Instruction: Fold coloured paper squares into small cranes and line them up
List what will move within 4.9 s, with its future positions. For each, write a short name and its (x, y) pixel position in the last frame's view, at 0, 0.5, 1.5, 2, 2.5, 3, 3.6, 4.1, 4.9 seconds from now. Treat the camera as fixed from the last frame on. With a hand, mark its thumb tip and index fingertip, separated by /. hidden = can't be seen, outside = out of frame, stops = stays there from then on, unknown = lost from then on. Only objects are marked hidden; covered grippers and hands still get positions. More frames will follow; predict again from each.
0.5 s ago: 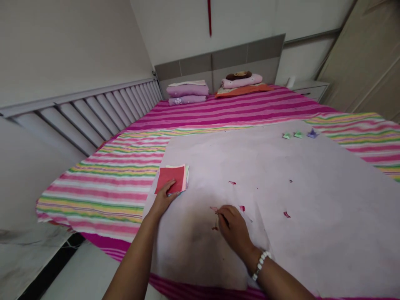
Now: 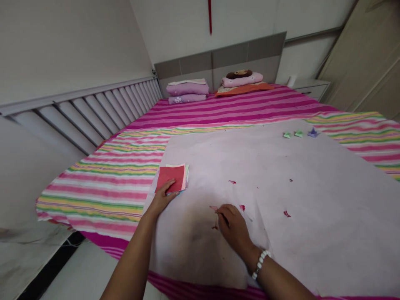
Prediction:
red paper square: (171, 178) (171, 177) (171, 178) (171, 179) (171, 179) (171, 179) (171, 179) (171, 179) (159, 191)
left hand: (179, 191)/(176, 180) (177, 189)/(176, 180) (178, 191)/(177, 181) (178, 191)/(177, 181) (178, 192)/(177, 182) (178, 191)/(177, 182) (178, 191)/(178, 182) (178, 191)/(178, 182) (147, 192)/(154, 182)
right hand: (221, 213)/(215, 214) (221, 213)/(215, 214) (211, 210)/(205, 203) (186, 200)/(182, 187) (185, 199)/(182, 188) (185, 200)/(182, 187) (185, 200)/(182, 189) (185, 201)/(181, 188) (193, 193)/(192, 184)

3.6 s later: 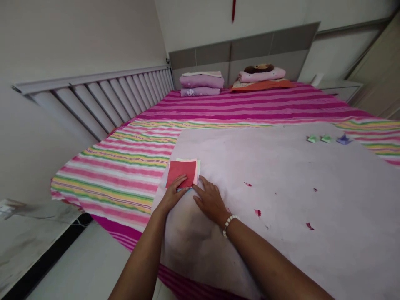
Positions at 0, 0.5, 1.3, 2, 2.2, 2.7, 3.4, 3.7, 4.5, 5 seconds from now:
red paper square: (181, 173) (182, 173) (170, 185) (244, 251) (253, 235) (249, 239) (246, 240) (246, 238) (251, 244) (256, 247)
left hand: (189, 187)/(188, 177) (189, 186)/(188, 177) (159, 185)/(167, 175) (237, 230)/(232, 212) (223, 227)/(222, 208) (227, 229)/(234, 221) (248, 243)/(252, 234) (245, 240)/(248, 225) (261, 259)/(252, 233) (251, 253)/(241, 226)
right hand: (196, 197)/(192, 185) (195, 197)/(192, 184) (207, 191)/(204, 181) (252, 245)/(253, 244) (265, 244)/(262, 239) (275, 247)/(272, 248) (270, 262)/(259, 254) (271, 268)/(258, 262) (262, 259)/(261, 245) (262, 258)/(257, 247)

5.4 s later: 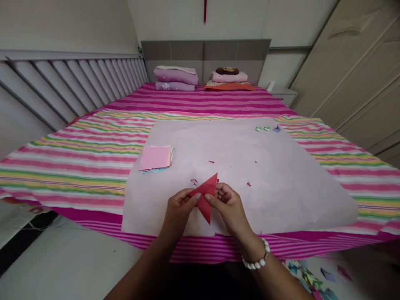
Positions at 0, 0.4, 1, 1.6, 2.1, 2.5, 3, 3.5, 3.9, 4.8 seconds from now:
left hand: (201, 194)/(202, 192) (202, 190)/(204, 197) (202, 190)/(205, 201) stops
right hand: (206, 195)/(210, 190) (208, 188)/(210, 198) (211, 187)/(210, 197) (212, 190)/(209, 188) (206, 193)/(207, 195) (208, 193)/(207, 194) (210, 189)/(208, 188) (211, 195)/(209, 186) (205, 197)/(205, 196) (214, 196)/(207, 193)

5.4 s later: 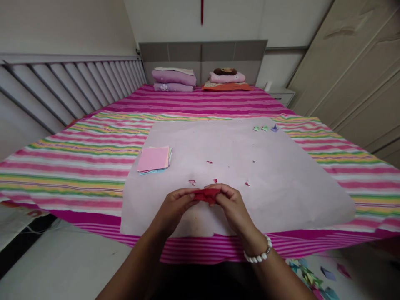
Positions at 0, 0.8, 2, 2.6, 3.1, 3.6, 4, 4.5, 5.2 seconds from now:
left hand: (196, 193)/(200, 190) (200, 197)/(195, 180) (197, 203)/(212, 196) (202, 199)/(200, 186) (201, 195)/(204, 192) (202, 195)/(199, 195) (197, 189)/(201, 186) (205, 200)/(200, 192) (204, 202)/(200, 195)
right hand: (212, 192)/(208, 190) (207, 196)/(209, 197) (207, 205)/(205, 203) (206, 197)/(205, 197) (205, 196)/(206, 190) (209, 195)/(211, 200) (210, 192)/(211, 195) (213, 188)/(209, 193) (206, 200)/(206, 198)

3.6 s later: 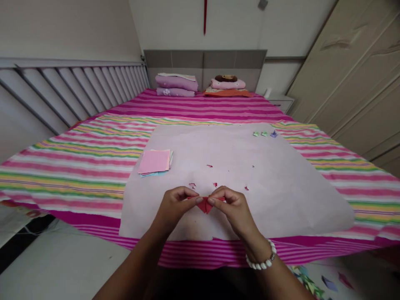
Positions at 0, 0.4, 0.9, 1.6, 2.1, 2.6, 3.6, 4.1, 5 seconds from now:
red paper square: (205, 203) (204, 200) (207, 201) (207, 204) (207, 200) (206, 197) (207, 197) (207, 194) (204, 202)
left hand: (202, 198)/(199, 198) (197, 192)/(201, 190) (205, 203)/(201, 195) (204, 205)/(201, 198) (200, 195)/(199, 187) (205, 201)/(197, 186) (206, 204)/(205, 194) (204, 200)/(199, 187) (204, 200)/(207, 196)
right hand: (209, 198)/(211, 203) (210, 195)/(211, 198) (213, 191)/(209, 196) (207, 203)/(206, 201) (207, 195)/(208, 199) (207, 195)/(207, 200) (216, 190)/(210, 190) (205, 200)/(207, 205) (207, 203)/(209, 195)

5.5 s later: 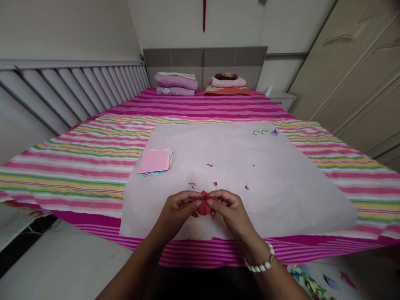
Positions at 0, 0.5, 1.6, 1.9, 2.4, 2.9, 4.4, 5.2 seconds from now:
right hand: (207, 202)/(207, 197) (210, 200)/(207, 199) (207, 204)/(205, 196) (207, 203)/(206, 205) (208, 201)/(209, 203) (210, 195)/(208, 202) (209, 196)/(208, 194) (202, 203)/(206, 207)

